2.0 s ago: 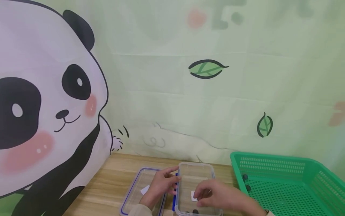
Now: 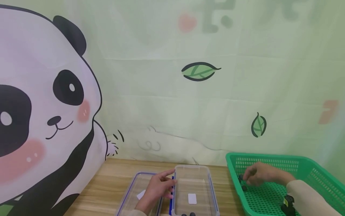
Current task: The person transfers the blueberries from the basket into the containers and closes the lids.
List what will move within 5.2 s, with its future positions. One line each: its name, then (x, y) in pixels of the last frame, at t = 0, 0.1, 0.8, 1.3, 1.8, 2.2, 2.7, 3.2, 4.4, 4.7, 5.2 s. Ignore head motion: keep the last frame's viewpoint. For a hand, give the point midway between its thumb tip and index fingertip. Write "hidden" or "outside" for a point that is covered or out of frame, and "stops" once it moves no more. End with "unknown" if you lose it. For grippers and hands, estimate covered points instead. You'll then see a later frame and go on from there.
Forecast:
dark blueberry: (244, 188) (244, 188) (244, 188) (244, 182) (242, 167) (237, 162) (225, 168) (210, 182) (202, 211) hidden hidden
right hand: (238, 175) (238, 177) (236, 179) (235, 176) (235, 161) (230, 157) (220, 163) (207, 175) (199, 204) (199, 204) (200, 196)

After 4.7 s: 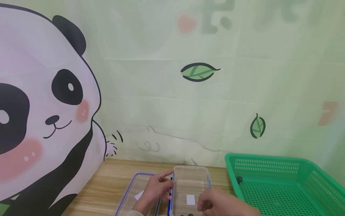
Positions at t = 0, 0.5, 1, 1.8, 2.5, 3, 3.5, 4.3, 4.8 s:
dark blueberry: (240, 179) (240, 179) (240, 179) (240, 179) (240, 179) (240, 179) (242, 181) (233, 153) (223, 158)
right hand: (197, 205) (199, 197) (213, 171) (228, 155) (233, 167) (233, 172) (233, 176) (226, 150) (219, 153)

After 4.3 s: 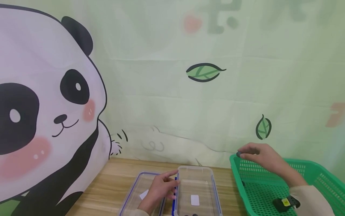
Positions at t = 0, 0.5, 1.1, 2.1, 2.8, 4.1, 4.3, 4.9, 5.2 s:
dark blueberry: (239, 154) (229, 159) (215, 176) (192, 208) hidden hidden hidden hidden hidden
right hand: (231, 151) (224, 154) (210, 171) (188, 200) (187, 205) (227, 155) (231, 156) (234, 164) (236, 170)

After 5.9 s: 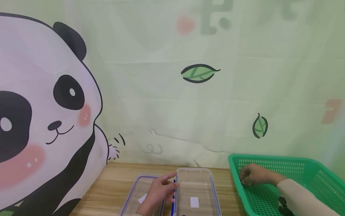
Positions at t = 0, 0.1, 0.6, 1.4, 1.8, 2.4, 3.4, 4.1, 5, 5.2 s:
dark blueberry: (243, 183) (243, 183) (242, 182) (230, 168) (222, 159) (203, 183) (200, 210) (199, 215) hidden hidden
right hand: (234, 176) (234, 175) (234, 176) (229, 160) (216, 156) (199, 177) (196, 203) (196, 205) (207, 179) (215, 171)

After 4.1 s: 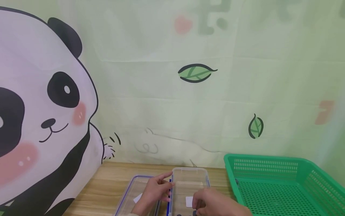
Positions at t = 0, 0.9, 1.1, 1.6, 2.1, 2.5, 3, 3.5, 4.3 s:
pale blue blueberry: (237, 181) (237, 181) (237, 181) (237, 181) (237, 181) (237, 181) (238, 182) (237, 175) (235, 158)
right hand: (192, 204) (203, 179) (211, 170) (227, 155) (231, 161) (231, 169) (230, 176) (233, 175) (227, 156)

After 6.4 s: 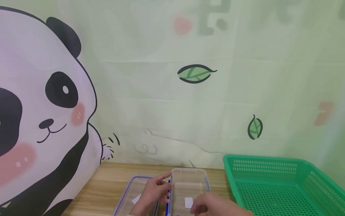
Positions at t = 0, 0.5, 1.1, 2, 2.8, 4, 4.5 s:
pale blue blueberry: hidden hidden hidden hidden hidden (217, 168) (202, 181)
right hand: (190, 208) (207, 186) (230, 166) (231, 176) (230, 182) (212, 163) (199, 175)

